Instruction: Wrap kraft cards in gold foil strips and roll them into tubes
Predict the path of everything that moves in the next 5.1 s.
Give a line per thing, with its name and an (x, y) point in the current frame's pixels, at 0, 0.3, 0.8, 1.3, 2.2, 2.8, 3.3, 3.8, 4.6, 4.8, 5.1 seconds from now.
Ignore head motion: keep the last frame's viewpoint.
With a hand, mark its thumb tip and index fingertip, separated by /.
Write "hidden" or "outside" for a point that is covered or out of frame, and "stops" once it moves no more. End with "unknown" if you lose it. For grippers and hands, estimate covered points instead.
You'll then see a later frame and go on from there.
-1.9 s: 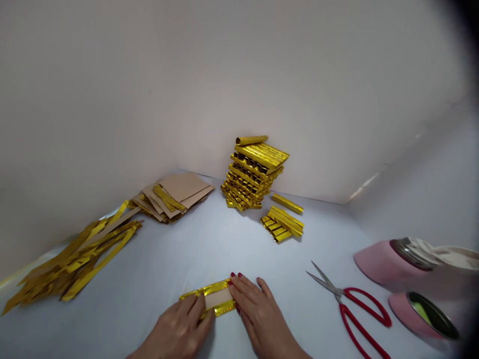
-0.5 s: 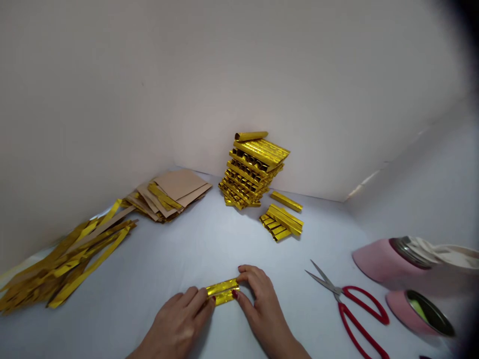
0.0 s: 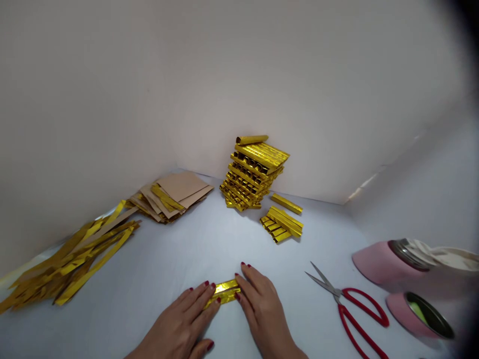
gold foil-wrapped kraft card: (222, 292) (219, 294) (211, 289) (210, 295) (211, 296) (212, 299) (212, 299) (209, 298) (211, 291) stops
left hand: (204, 334)/(223, 303) (204, 338)/(222, 300) (193, 319)/(205, 287) (199, 305)/(210, 273) (206, 319)/(216, 284) (205, 317)/(219, 287) (210, 321)/(219, 289) (195, 315)/(221, 309) (196, 304)/(200, 305) (194, 302)/(196, 305) (190, 297)/(194, 308)
right hand: (242, 293)/(233, 277) (223, 327)/(219, 284) (222, 327)/(221, 284) (226, 332)/(211, 316) (225, 334)/(213, 319) (238, 332)/(222, 315) (232, 340)/(221, 319) (214, 335)/(204, 332) (229, 288)/(220, 294) (228, 290)/(221, 291) (230, 281)/(224, 289)

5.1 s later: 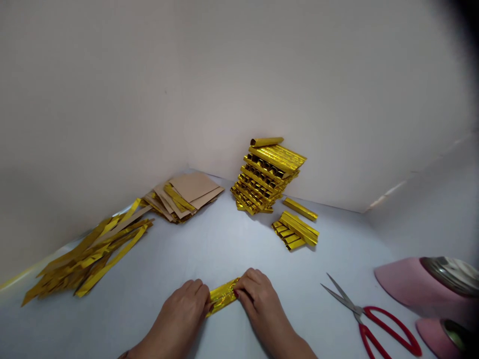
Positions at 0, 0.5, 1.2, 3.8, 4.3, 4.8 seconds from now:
gold foil-wrapped kraft card: (222, 295) (224, 295) (231, 291) (242, 285) (245, 277) (239, 308)
left hand: (200, 301)/(205, 312) (205, 308)/(224, 298) outside/(231, 301) (236, 256)/(226, 281) (236, 258)/(231, 278) (242, 298)/(240, 316)
right hand: (241, 287)/(235, 295) (242, 288)/(238, 295) (217, 332)/(217, 286) unknown

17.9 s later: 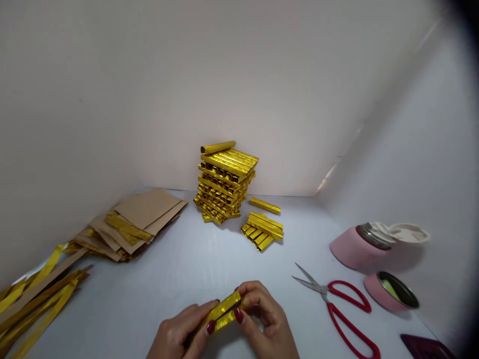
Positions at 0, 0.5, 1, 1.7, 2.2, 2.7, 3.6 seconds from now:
left hand: (212, 326)/(225, 302) (211, 326)/(223, 302) (211, 324)/(224, 302) (212, 325)/(224, 306) (213, 327)/(227, 310) (214, 330)/(229, 313) (215, 331)/(228, 307)
right hand: (240, 309)/(239, 315) (245, 309)/(236, 317) (243, 309)/(235, 307) (241, 303)/(237, 318) (240, 302)/(236, 317) (237, 310)/(238, 327) (241, 298)/(244, 303)

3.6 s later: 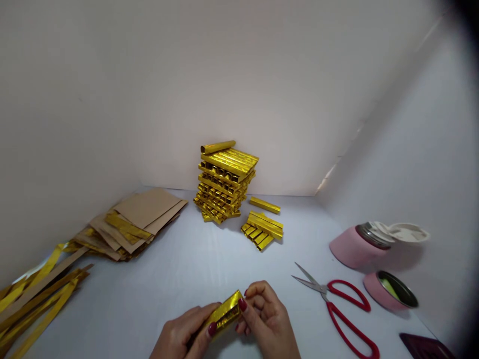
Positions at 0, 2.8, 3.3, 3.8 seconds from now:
gold foil-wrapped kraft card: (222, 315) (219, 323) (222, 325) (223, 320)
right hand: (241, 297)/(244, 302) (232, 310)/(235, 317) (231, 313)/(231, 327) (234, 310)/(228, 323)

